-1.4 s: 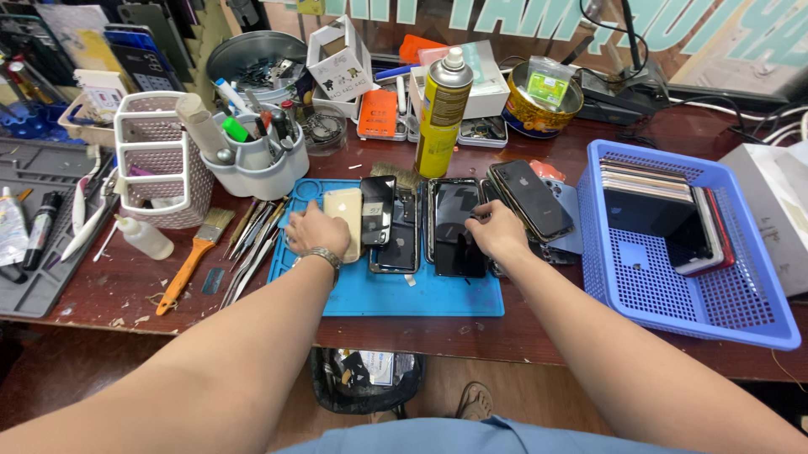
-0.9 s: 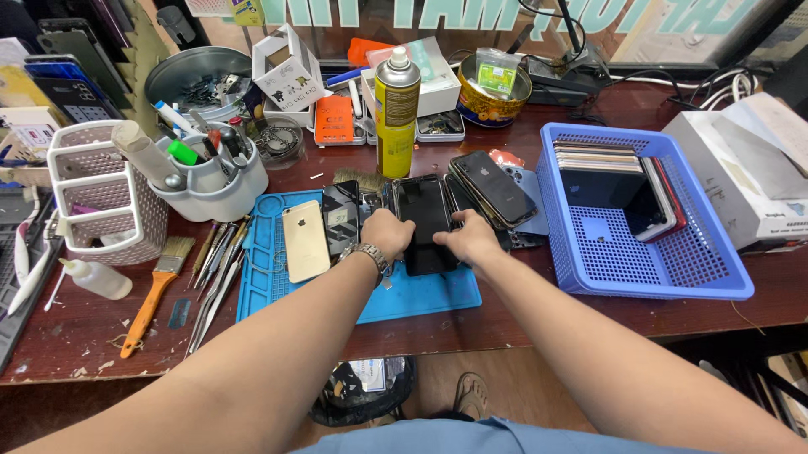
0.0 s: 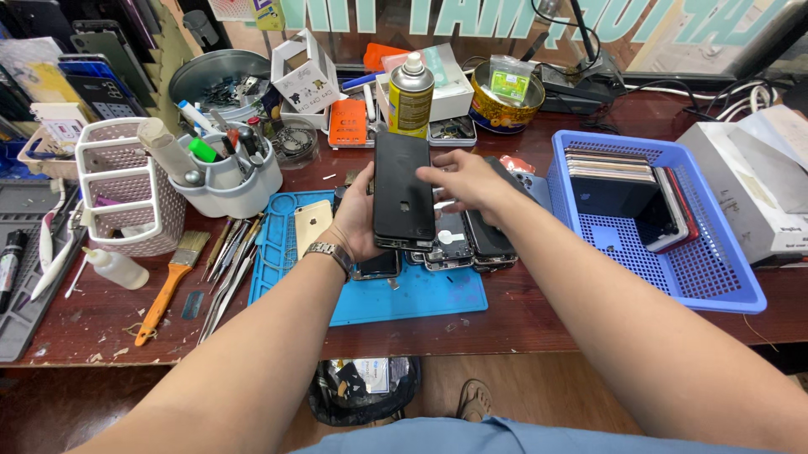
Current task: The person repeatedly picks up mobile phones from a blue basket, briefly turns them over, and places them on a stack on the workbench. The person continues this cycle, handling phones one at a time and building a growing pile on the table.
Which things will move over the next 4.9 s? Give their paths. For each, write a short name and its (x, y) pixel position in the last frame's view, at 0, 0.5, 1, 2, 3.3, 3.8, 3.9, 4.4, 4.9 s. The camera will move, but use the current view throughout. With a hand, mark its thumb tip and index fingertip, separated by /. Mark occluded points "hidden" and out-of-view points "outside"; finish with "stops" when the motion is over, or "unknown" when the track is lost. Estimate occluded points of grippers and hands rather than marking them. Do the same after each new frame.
black phone screen assembly: (403, 187) (440, 185) (475, 186) (481, 191) (463, 188) (428, 193) (431, 188) (511, 177) (684, 193)
silver phone mid-frame: hidden (414, 201) (416, 196) hidden (355, 219) (306, 236) (310, 230) stops
left hand: (373, 158)/(428, 181) (394, 165)/(442, 191) (384, 165)/(440, 176) (460, 157)/(445, 184) (339, 201)/(328, 195) (304, 236)/(277, 235) (324, 219)/(293, 215) (521, 157)/(527, 164) (639, 195)/(651, 185)
right hand: (420, 173)/(432, 165) (424, 182)/(427, 176) (469, 172)/(462, 182) (511, 175)/(459, 184) (474, 165)/(451, 186) (449, 166)/(403, 184) (456, 162)/(405, 179) (512, 173)/(520, 159) (710, 195)/(704, 181)

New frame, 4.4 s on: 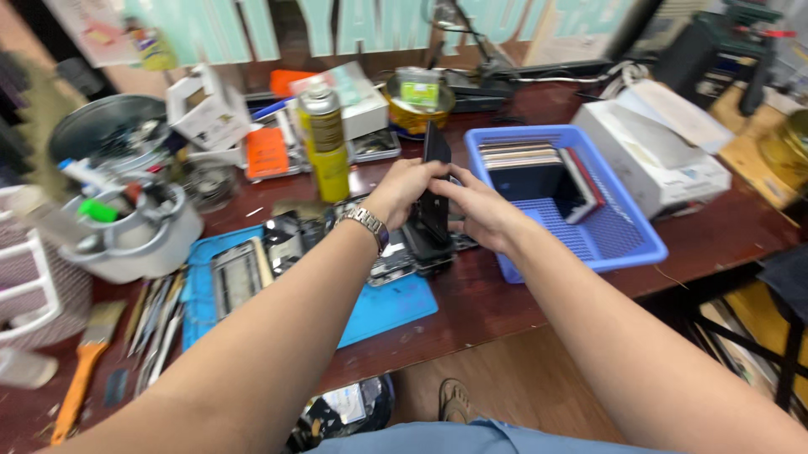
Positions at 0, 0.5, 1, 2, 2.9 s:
black phone screen assembly: (434, 187) (590, 174) (550, 186) (543, 183) (543, 183)
glossy dark gray iPhone: (435, 190) (435, 190) (435, 190) (435, 190) (453, 196)
left hand: (441, 167)/(449, 171) (554, 182)/(563, 171) (516, 183)/(515, 179) (461, 155)/(453, 146) (408, 212)/(410, 215)
right hand: (434, 184)/(442, 168) (611, 172)/(604, 160) (579, 181)/(576, 171) (535, 147)/(536, 133) (442, 208)/(461, 193)

